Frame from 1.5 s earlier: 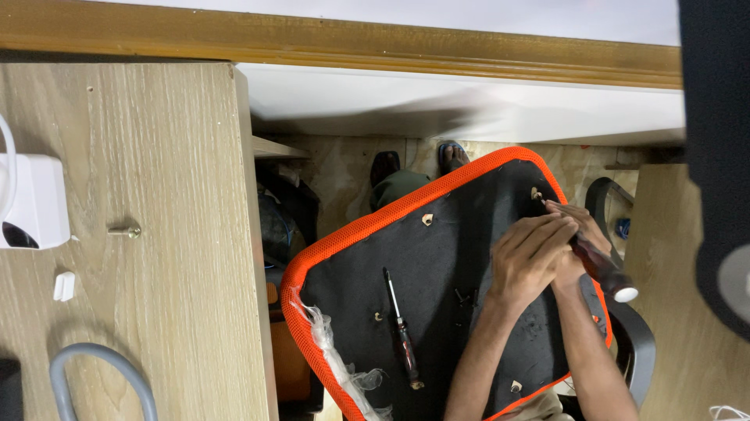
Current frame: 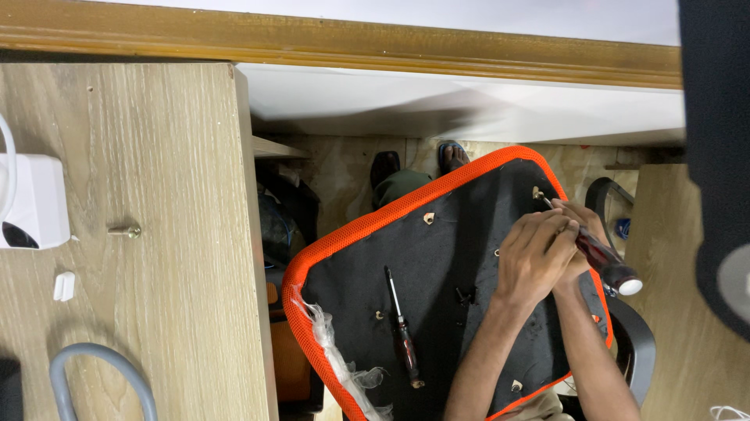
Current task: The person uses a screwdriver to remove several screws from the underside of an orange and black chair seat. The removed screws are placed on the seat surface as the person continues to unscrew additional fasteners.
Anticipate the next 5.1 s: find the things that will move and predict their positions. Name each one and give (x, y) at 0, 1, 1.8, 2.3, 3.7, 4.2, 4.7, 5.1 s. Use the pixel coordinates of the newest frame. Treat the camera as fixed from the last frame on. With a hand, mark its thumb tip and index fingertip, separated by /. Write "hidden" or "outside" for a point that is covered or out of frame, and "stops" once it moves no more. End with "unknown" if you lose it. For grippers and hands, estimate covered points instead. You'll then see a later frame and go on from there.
large screwdriver with dark red handle and white cap: (592, 248) (599, 248) (593, 250) (591, 246) (554, 241) (536, 222) (538, 224) (517, 227)
orange and black chair seat: (446, 301) (446, 301) (446, 301) (448, 297) (438, 280) (427, 271) (424, 270) (420, 271)
left hand: (575, 238)/(571, 228) (582, 239)/(579, 234) (578, 243)/(586, 224) (571, 239)/(585, 217) (537, 240)/(550, 214) (521, 222)/(535, 196) (524, 222)/(540, 197) (502, 227)/(521, 202)
right hand: (558, 218)/(561, 204) (566, 222)/(561, 211) (565, 222)/(568, 221) (557, 220)/(562, 220) (521, 210)/(527, 199) (515, 203)/(526, 201) (515, 204)/(526, 203) (492, 210)/(515, 202)

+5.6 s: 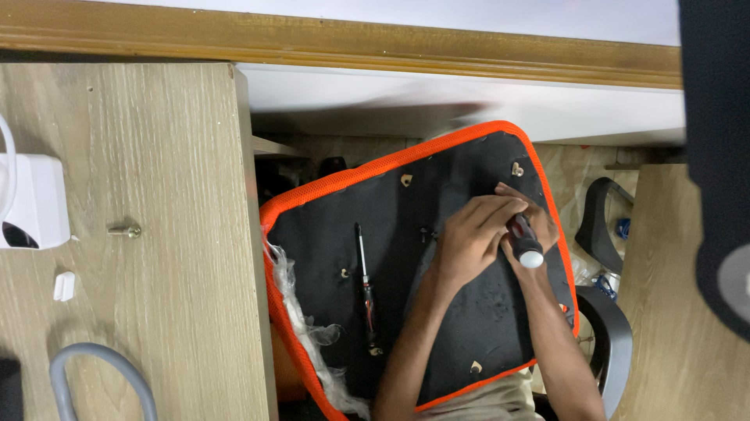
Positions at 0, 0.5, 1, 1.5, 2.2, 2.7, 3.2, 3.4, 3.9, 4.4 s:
large screwdriver with dark red handle and white cap: (519, 228) (529, 228) (542, 248) (523, 274) (558, 262) (600, 251) (609, 257) (611, 266) (585, 278) (576, 279)
orange and black chair seat: (420, 272) (422, 273) (420, 292) (401, 316) (407, 316) (419, 309) (425, 329) (423, 343) (408, 346) (406, 338)
left hand: (505, 227)/(519, 199) (514, 231)/(523, 200) (526, 250)/(530, 225) (501, 276)/(510, 250) (482, 238)/(482, 216) (490, 224)/(494, 198) (493, 224)/(481, 202) (486, 237)/(474, 219) (464, 237)/(449, 211) (458, 233)/(460, 217)
right hand: (498, 206)/(514, 200) (502, 222)/(508, 199) (504, 236)/(517, 220) (483, 270)/(492, 252) (511, 245)/(508, 240) (540, 236)/(542, 232) (553, 236)/(554, 233) (553, 243)/(555, 242) (538, 255)/(538, 256) (534, 252)/(532, 255)

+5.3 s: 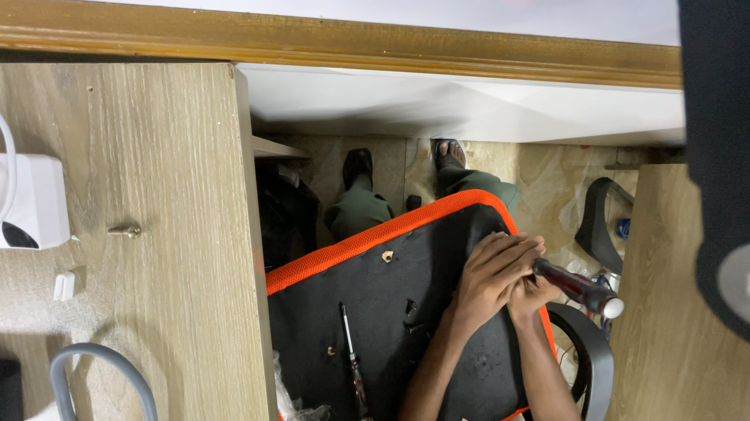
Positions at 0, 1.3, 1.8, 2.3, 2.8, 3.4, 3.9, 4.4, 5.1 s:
large screwdriver with dark red handle and white cap: (553, 275) (531, 268) (546, 276) stops
left hand: (525, 269)/(539, 246) (504, 252)/(517, 236) (519, 256)/(532, 244) (515, 256)/(523, 244) (516, 257)/(528, 240) (516, 256)/(525, 247) stops
right hand: (516, 256)/(519, 247) (501, 255)/(508, 244) (505, 255)/(513, 242) (511, 247)/(520, 243) (510, 249)/(518, 242) (505, 250)/(512, 238) (512, 248)/(515, 241) (505, 250)/(507, 243) (513, 250)/(514, 247)

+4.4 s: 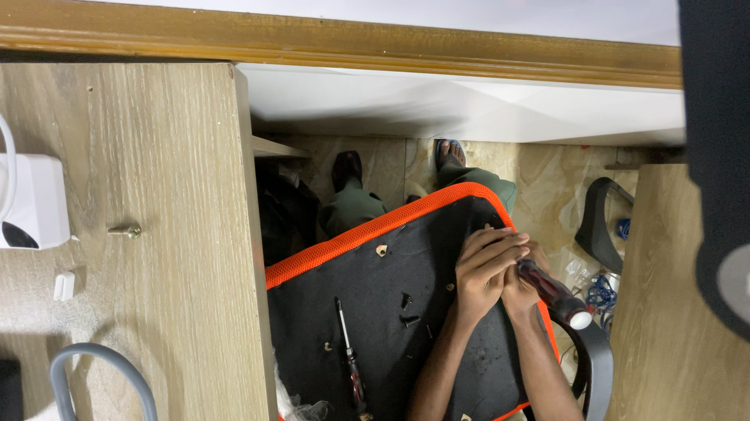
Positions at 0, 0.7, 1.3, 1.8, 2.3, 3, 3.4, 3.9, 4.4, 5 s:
large screwdriver with dark red handle and white cap: (534, 275) (540, 277) (534, 277) (537, 282) (536, 281) (516, 275) stops
left hand: (512, 254)/(523, 245) (515, 256)/(523, 248) (514, 256)/(521, 248) (514, 258)/(519, 252) (509, 258)/(522, 245) (501, 253)/(503, 246) (500, 254)/(512, 242) stops

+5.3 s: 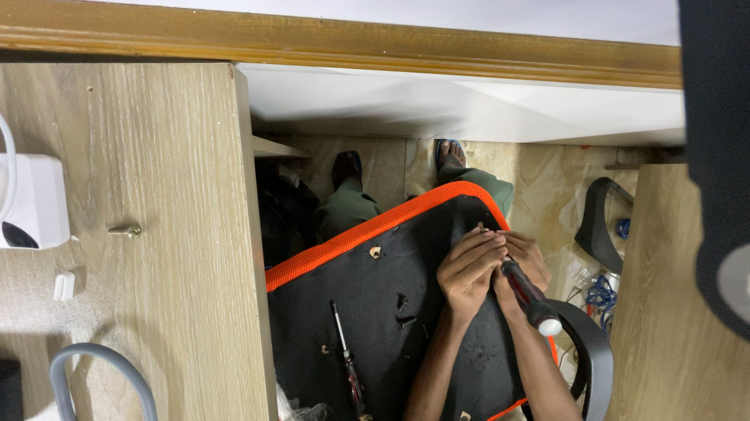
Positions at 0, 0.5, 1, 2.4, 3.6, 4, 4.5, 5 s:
large screwdriver with dark red handle and white cap: (516, 276) (524, 281) (556, 279) (578, 285) (581, 288) (579, 286) (581, 285) (570, 280)
orange and black chair seat: (394, 332) (394, 332) (407, 329) (418, 324) (425, 314) stops
left hand: (501, 250)/(506, 246) (505, 254)/(513, 245) (528, 255)/(540, 246) (546, 260)/(561, 249) (559, 263)/(568, 256) (559, 263)/(572, 256) (552, 262)/(565, 254) (551, 256)/(560, 247)
right hand: (493, 250)/(496, 243) (503, 254)/(501, 249) (523, 249)/(527, 245) (534, 250)/(552, 244) (539, 246)/(553, 239) (535, 247)/(552, 236) (534, 249)/(551, 238) (533, 243)/(539, 231)

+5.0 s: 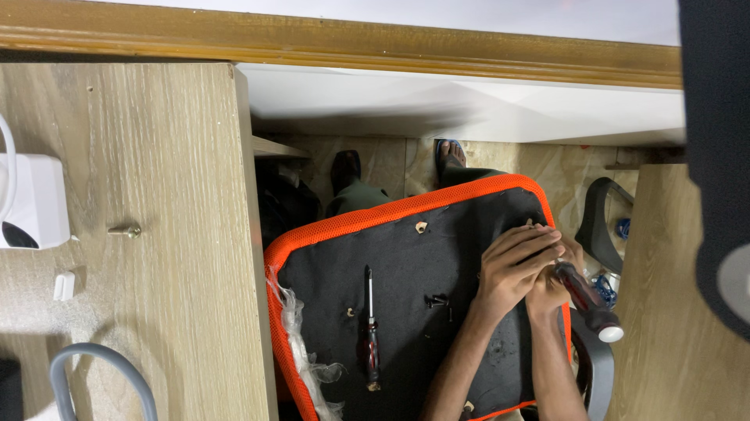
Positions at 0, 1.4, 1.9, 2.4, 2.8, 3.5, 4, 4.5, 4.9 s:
large screwdriver with dark red handle and white cap: (571, 280) (592, 270) (577, 275) (592, 273) (578, 267) (578, 266) (596, 272) stops
left hand: (552, 255)/(560, 247) (540, 249)/(553, 224) (554, 251)/(564, 246) (559, 252)/(565, 244) (558, 250)/(557, 238) (554, 247)/(561, 240) (564, 251)/(569, 244) stops
right hand: (534, 243)/(540, 230) (546, 238)/(555, 234) (536, 245)/(547, 234) (545, 240)/(554, 236) (544, 242)/(551, 233) (544, 243)/(545, 232) (547, 238)/(556, 235) (552, 240)/(552, 237) (549, 239)/(552, 243)

